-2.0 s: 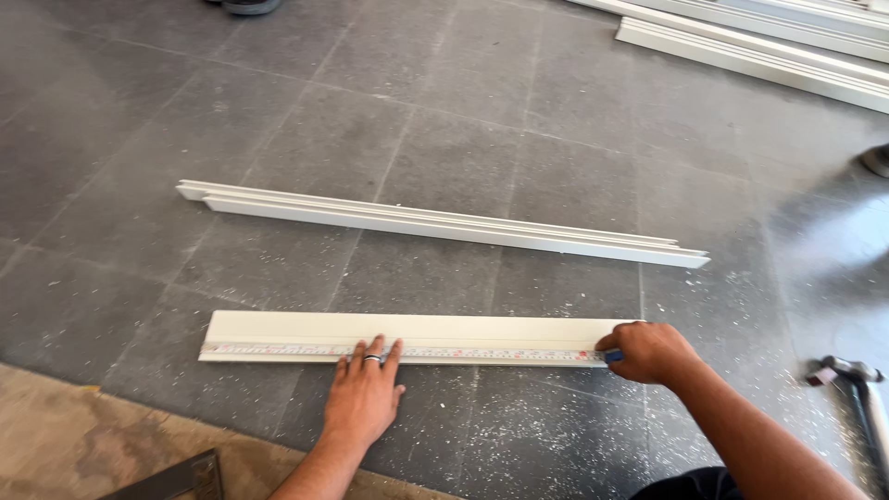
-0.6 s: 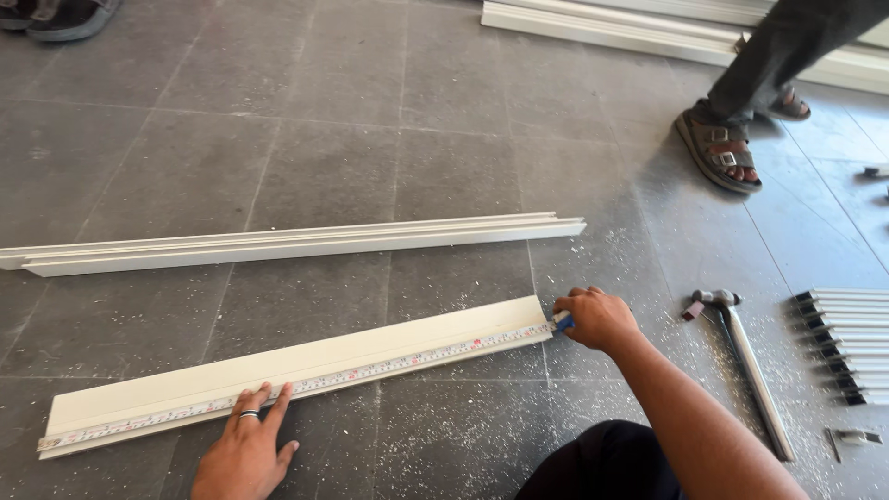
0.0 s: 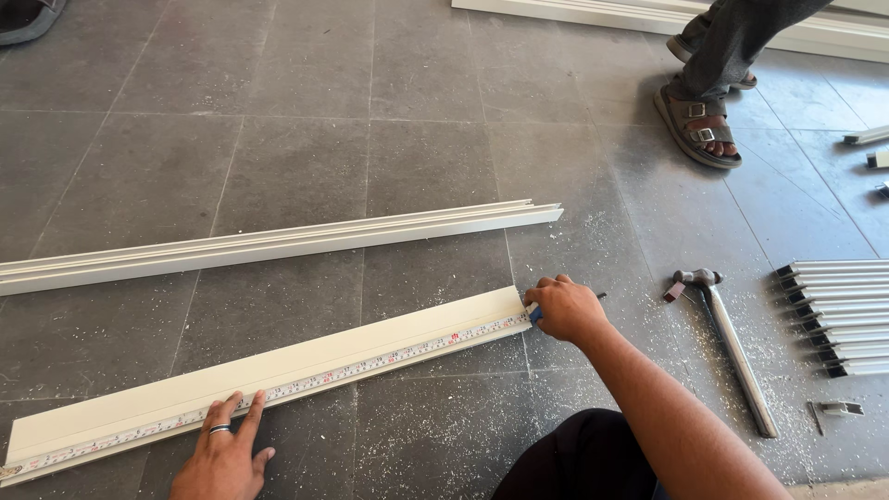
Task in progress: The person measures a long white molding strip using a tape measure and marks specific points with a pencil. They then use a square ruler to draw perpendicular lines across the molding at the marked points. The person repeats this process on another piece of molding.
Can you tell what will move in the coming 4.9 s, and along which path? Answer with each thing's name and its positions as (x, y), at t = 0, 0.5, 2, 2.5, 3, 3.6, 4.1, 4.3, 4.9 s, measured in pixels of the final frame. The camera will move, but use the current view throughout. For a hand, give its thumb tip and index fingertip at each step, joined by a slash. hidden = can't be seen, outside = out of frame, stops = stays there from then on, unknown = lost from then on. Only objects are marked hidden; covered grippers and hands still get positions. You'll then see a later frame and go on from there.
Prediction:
left hand: (271, 455)/(261, 398) (271, 455)/(260, 397) (271, 458)/(252, 405) (274, 448)/(239, 405) (275, 449)/(236, 404) (284, 445)/(244, 404) stops
right hand: (541, 324)/(528, 303) (541, 327)/(527, 300) (427, 366)/(416, 342) (398, 344)/(391, 347) (385, 374)/(381, 375) (386, 360)/(386, 364) (398, 359)/(392, 360) stops

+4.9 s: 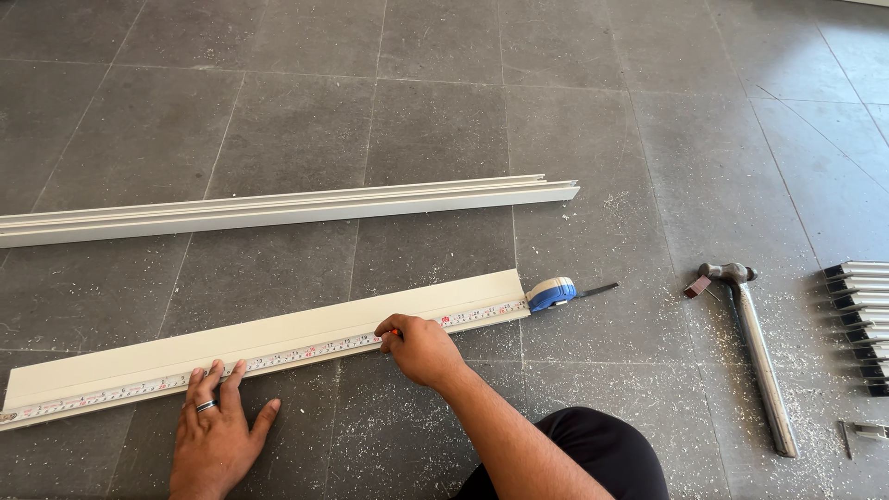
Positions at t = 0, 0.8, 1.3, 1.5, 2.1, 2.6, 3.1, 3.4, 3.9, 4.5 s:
short orange pencil: (393, 332) (411, 314) (417, 305) (417, 305) (416, 309) (411, 322) (489, 313) (536, 308) (518, 311) (519, 310)
right hand: (388, 336)/(381, 335) (403, 315)/(394, 313) (413, 308)/(403, 301) (413, 310)/(402, 301) (405, 308)/(401, 305) (410, 321)/(396, 315) (520, 331)/(513, 292) (532, 340)/(524, 301) (513, 344)/(508, 304) (513, 344)/(508, 303)

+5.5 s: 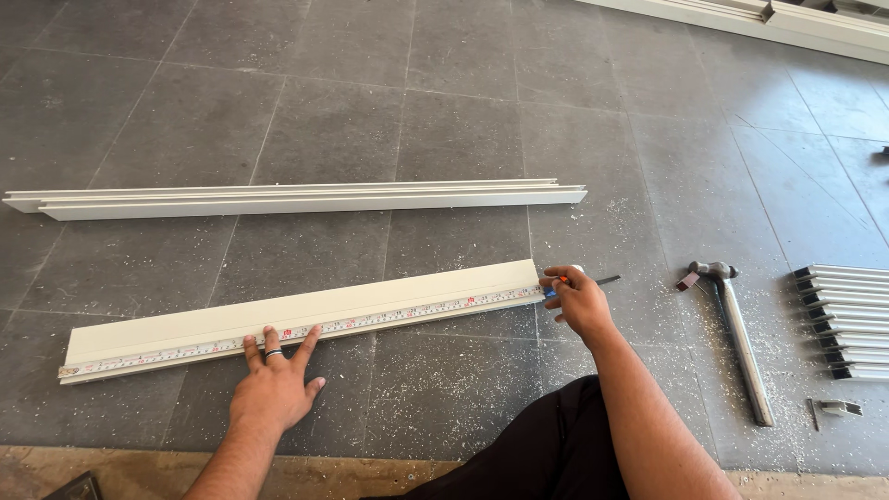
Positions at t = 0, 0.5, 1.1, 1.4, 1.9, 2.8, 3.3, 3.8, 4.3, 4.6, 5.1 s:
short orange pencil: (561, 281) (557, 289) (551, 293) (550, 293) (550, 294) (435, 305) (365, 311) (349, 317) stops
left hand: (324, 378)/(312, 326) (326, 377)/(313, 325) (327, 379)/(319, 326) (326, 380)/(318, 327) (327, 391)/(316, 326) (327, 389)/(315, 323) (318, 383)/(312, 326) (315, 391)/(310, 326) (316, 395)/(310, 327) stops
right hand: (557, 283)/(547, 273) (556, 290)/(545, 281) (554, 300)/(543, 287) (553, 301)/(542, 288) (553, 302)/(542, 288) (539, 282)/(535, 276) (358, 315)/(356, 307) (343, 323)/(342, 317) stops

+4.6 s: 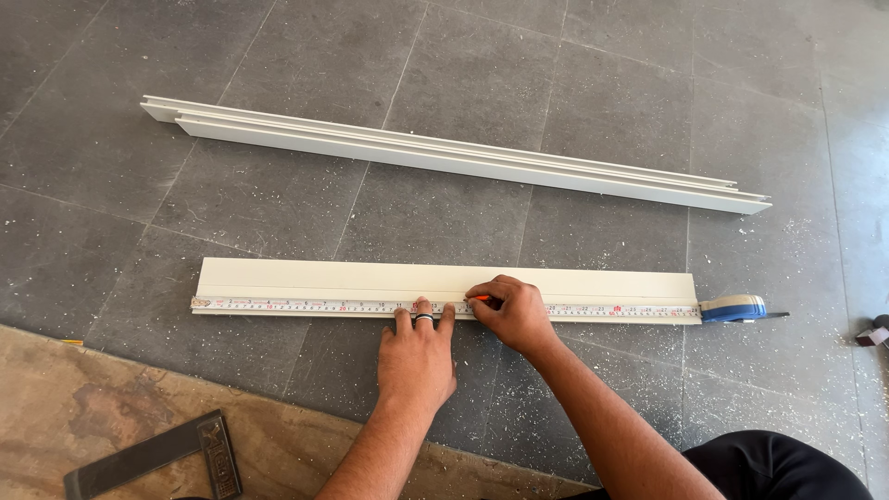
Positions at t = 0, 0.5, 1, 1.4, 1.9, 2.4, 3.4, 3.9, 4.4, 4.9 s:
blue and white tape measure: (732, 308) (732, 308) (732, 308) (732, 308) (732, 308) (706, 310) (763, 317) (581, 384) (464, 406) (383, 359)
flat white molding strip: (446, 310) (446, 310) (446, 310) (446, 310) (446, 310) (446, 310) (480, 322) (482, 327) (482, 327) (448, 309)
left hand: (449, 380)/(445, 306) (450, 381)/(445, 304) (451, 379)/(445, 305) (450, 383)/(446, 306) (449, 376)/(445, 302) (447, 371)/(445, 302) (456, 399)/(445, 338) (516, 378)/(504, 355) (458, 342)/(474, 354) (401, 351)/(395, 372)
right hand: (475, 303)/(473, 295) (474, 302)/(473, 296) (475, 302)/(474, 294) (473, 302)/(473, 295) (607, 273)/(594, 260) (710, 320)/(697, 293) (758, 327)/(739, 310) (585, 403)/(572, 374) (574, 363)/(564, 332) (675, 309)/(719, 298)

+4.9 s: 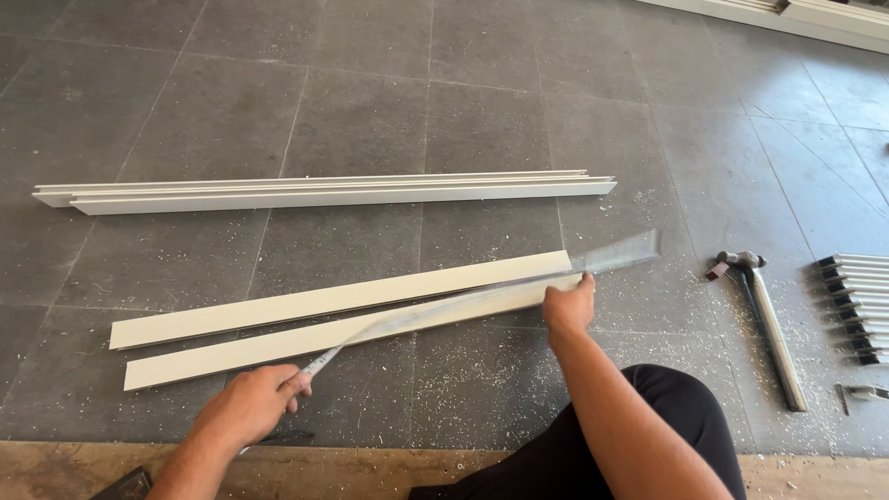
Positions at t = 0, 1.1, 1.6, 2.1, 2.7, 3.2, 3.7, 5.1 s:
blue and white tape measure: (285, 387) (215, 352) (228, 337) (237, 334) (233, 329) (236, 329) stops
short orange pencil: hidden hidden (544, 293) hidden hidden (546, 275) stops
left hand: (304, 377)/(304, 400) (234, 356)/(223, 368) (250, 343)/(234, 348) (262, 340)/(244, 348) (260, 335)/(240, 335) stops
right hand: (556, 290)/(590, 273) (556, 265)/(546, 285) (558, 273)/(539, 288) (562, 276)/(550, 286) (548, 276)/(549, 279) (515, 288)/(547, 261) stops

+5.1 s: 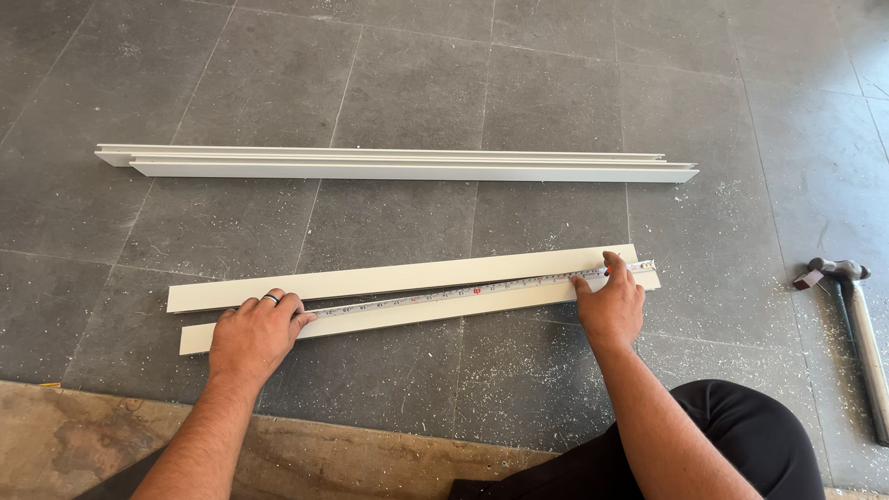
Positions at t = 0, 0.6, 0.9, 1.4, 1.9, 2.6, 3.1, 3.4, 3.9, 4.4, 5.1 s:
short orange pencil: (607, 272) (607, 272) (607, 271) hidden hidden hidden hidden (463, 285) (453, 299) stops
right hand: (574, 282)/(610, 256) (574, 283)/(610, 256) (576, 279)/(610, 253) (460, 315)/(460, 303) (445, 327)/(442, 297) (444, 328)/(442, 298) (443, 328)/(441, 307) (463, 286)/(461, 286) (448, 305)/(444, 299) stops

